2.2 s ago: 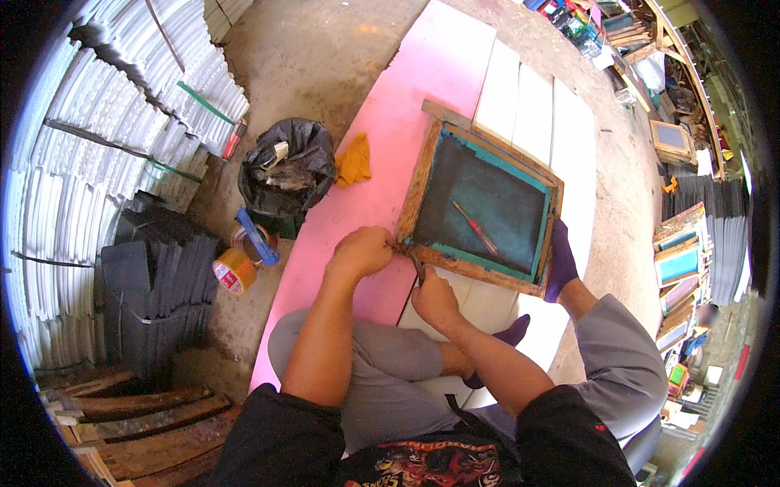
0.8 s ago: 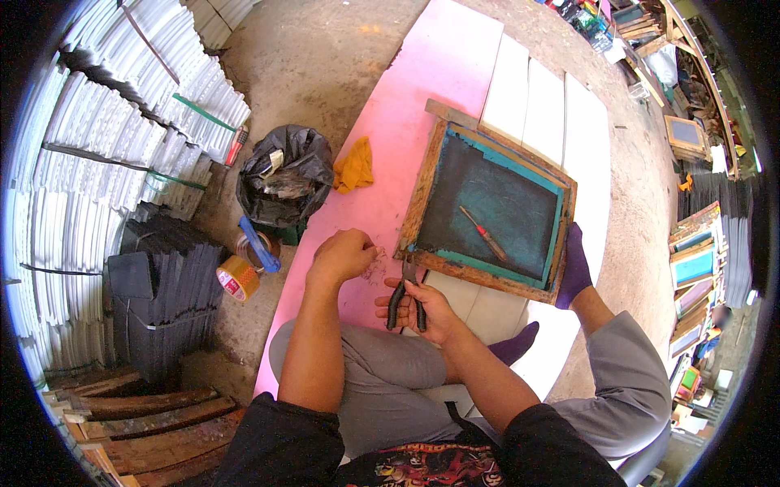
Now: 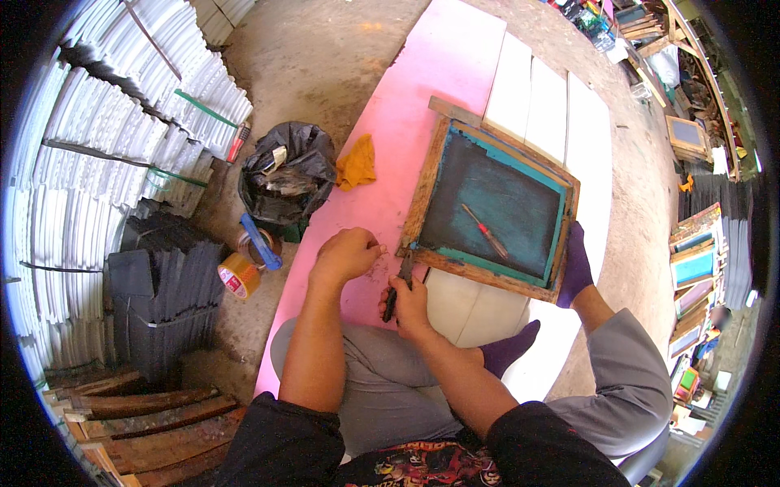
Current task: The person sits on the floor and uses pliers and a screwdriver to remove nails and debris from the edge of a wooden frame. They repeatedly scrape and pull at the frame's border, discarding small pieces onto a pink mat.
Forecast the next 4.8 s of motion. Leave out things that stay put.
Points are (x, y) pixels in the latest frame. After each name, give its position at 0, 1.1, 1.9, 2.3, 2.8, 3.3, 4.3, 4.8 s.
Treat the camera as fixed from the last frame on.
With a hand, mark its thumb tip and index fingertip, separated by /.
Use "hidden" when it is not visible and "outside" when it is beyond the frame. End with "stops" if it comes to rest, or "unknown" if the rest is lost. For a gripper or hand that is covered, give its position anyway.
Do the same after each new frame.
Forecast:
black-handled pliers: (401, 280) (403, 288) (415, 284) (414, 283) (415, 270) (406, 270) (395, 288) (413, 279)
right hand: (391, 276)/(392, 281) (405, 278)/(385, 275) (409, 287)/(405, 281) (407, 288)/(407, 286) (410, 284)/(417, 281) (402, 283)/(412, 280) (387, 293)/(382, 289) (405, 286)/(406, 284)

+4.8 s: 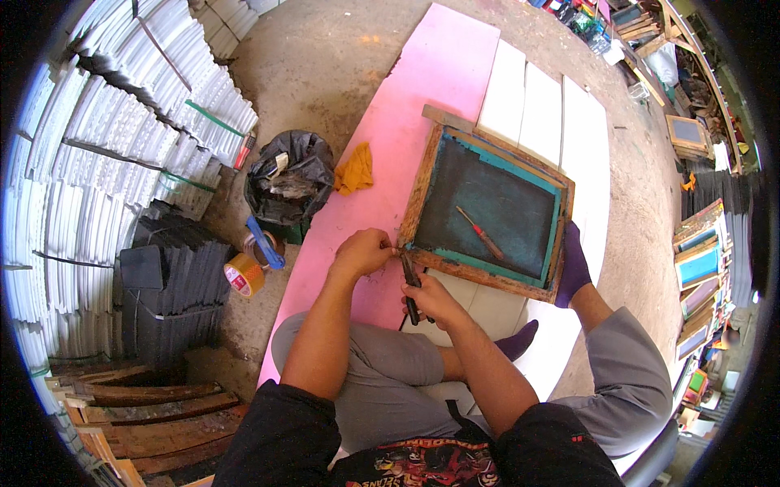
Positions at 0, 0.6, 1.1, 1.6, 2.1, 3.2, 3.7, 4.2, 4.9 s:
black-handled pliers: (412, 280) (411, 278) (406, 269) (410, 274) (395, 292) (412, 272) (408, 268) (384, 286) (412, 272)
left hand: (392, 253)/(384, 251) (393, 253)/(387, 250) (387, 249)/(385, 248) (393, 249)/(386, 259) (377, 259)/(369, 265) (388, 255)/(375, 256) (388, 254)/(377, 257) (379, 259)/(370, 263) (385, 253)/(364, 254)
right hand: (403, 286)/(405, 285) (401, 281)/(404, 289) (400, 282)/(406, 289) (406, 287)/(418, 288) (386, 295)/(388, 301) (406, 285)/(411, 288) (400, 284)/(412, 287) (380, 302)/(386, 298) (407, 283)/(414, 282)

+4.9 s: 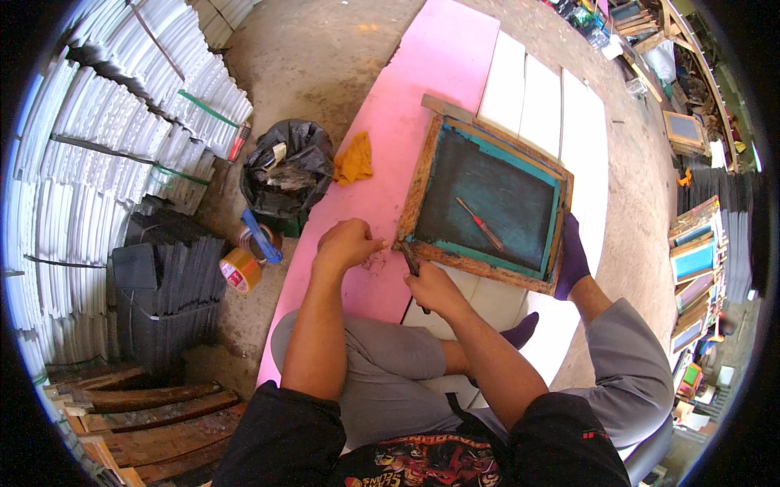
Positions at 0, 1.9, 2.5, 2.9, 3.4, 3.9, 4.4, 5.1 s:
black-handled pliers: (412, 264) (402, 273) (372, 278) (376, 279) (390, 274) (391, 280) (436, 300) (455, 328)
left hand: (385, 246)/(364, 247) (389, 247)/(380, 261) (375, 246)/(362, 255) (368, 243)/(358, 250) (373, 246)/(365, 246) (383, 254)/(380, 254) (363, 252)/(364, 243) (366, 278)/(353, 260)
right hand: (408, 276)/(414, 275) (397, 289)/(407, 272) (358, 281)/(362, 279) (364, 278)/(362, 289) (385, 286)/(397, 281) (386, 279)/(390, 286) (434, 293)/(440, 286) (430, 263)/(435, 252)

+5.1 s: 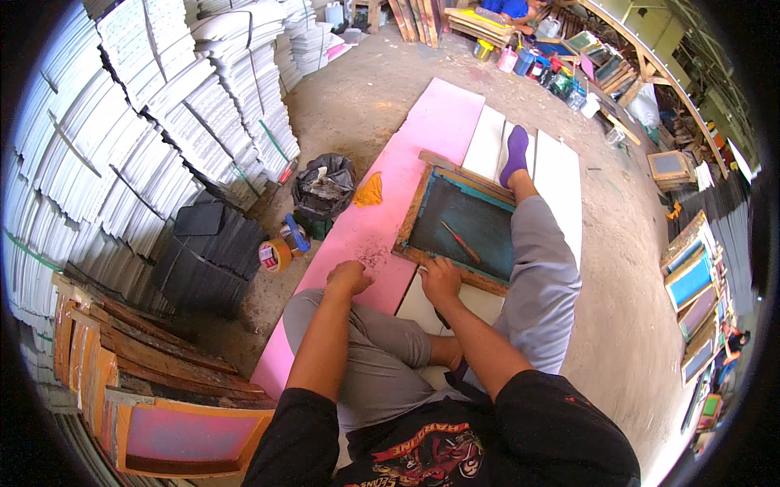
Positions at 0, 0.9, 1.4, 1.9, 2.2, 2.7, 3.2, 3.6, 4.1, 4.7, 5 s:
black-handled pliers: (439, 314) (433, 293) (429, 282) stops
pile of small nails and debris: (372, 257) (372, 257) (372, 257) (372, 257) (369, 250) (368, 253) (365, 247) (367, 249) (369, 251) (360, 251) (357, 251)
left hand: (371, 282)/(362, 271) (344, 289)/(340, 289) (362, 278)/(363, 277) (334, 258)/(333, 253) (339, 260)/(341, 253) (342, 261)/(345, 249) (353, 267)/(355, 252) (353, 263)/(356, 247) (348, 261)/(353, 249) (341, 257)/(343, 249) (345, 258)/(342, 256)
right hand: (422, 272)/(426, 263) (390, 272)/(388, 267) (376, 293)/(377, 272) (369, 307)/(364, 280) (365, 295)/(358, 266) (360, 298)/(357, 268) (363, 286)/(368, 254) (373, 282)/(375, 255) (373, 293)/(369, 267) (361, 271)/(362, 247) (354, 263)/(357, 245)

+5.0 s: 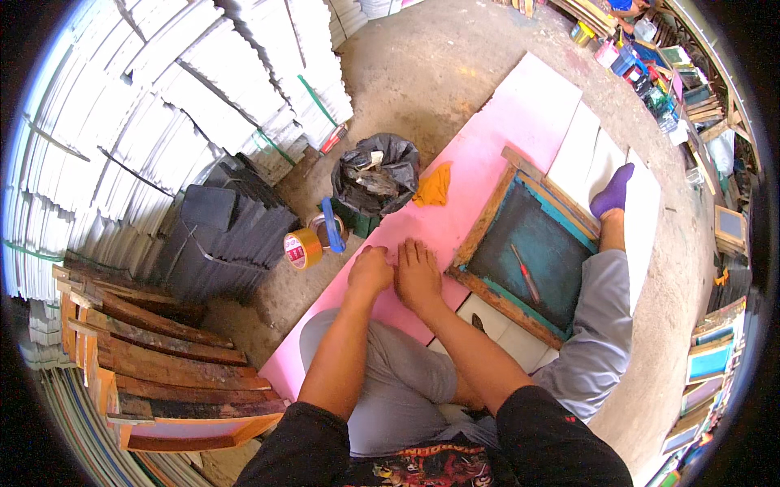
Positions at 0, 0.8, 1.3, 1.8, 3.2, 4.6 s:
left hand: (387, 258)/(384, 253) (379, 254)/(382, 246) (392, 260)/(390, 252) (388, 269)/(390, 252) (393, 266)/(397, 249) (367, 211)/(367, 217)
right hand: (397, 267)/(404, 245) (394, 273)/(397, 252) (395, 277)/(408, 252) (408, 293)/(427, 266) (405, 266)/(410, 253) (375, 180)/(375, 173)

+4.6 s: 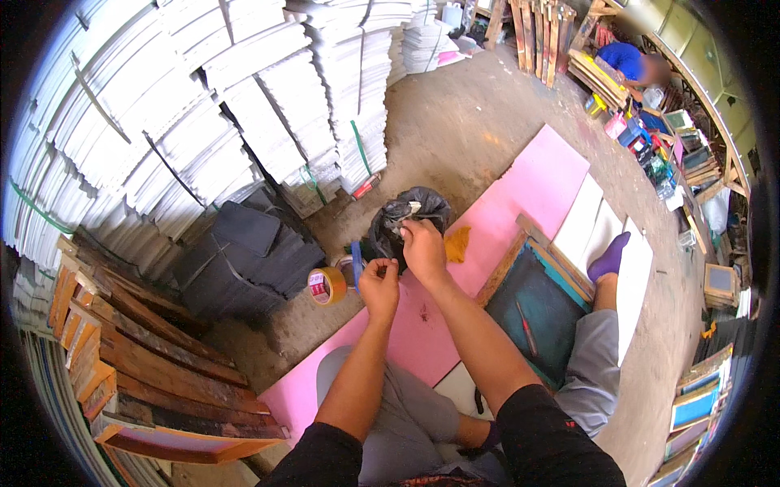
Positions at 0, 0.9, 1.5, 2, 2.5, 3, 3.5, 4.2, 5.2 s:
pile of small nails and debris: (424, 314) (424, 314) (424, 314) (424, 314) (424, 309) (419, 309) (419, 303) (403, 234) hidden
left hand: (396, 259)/(394, 265) (381, 264)/(382, 270) (399, 310)/(403, 294) (407, 321)/(410, 302) (405, 317)/(408, 303) (411, 313)/(410, 308) (416, 304)/(415, 294) (401, 263)/(400, 273) (403, 276)/(403, 271)
right hand: (406, 232)/(407, 225) (406, 298)/(399, 283) (423, 350)/(428, 328) (419, 343)/(429, 319) (427, 326)/(429, 310) (416, 310)/(418, 308) (421, 307)/(423, 303) (401, 236)/(407, 235) (416, 339)/(425, 317)

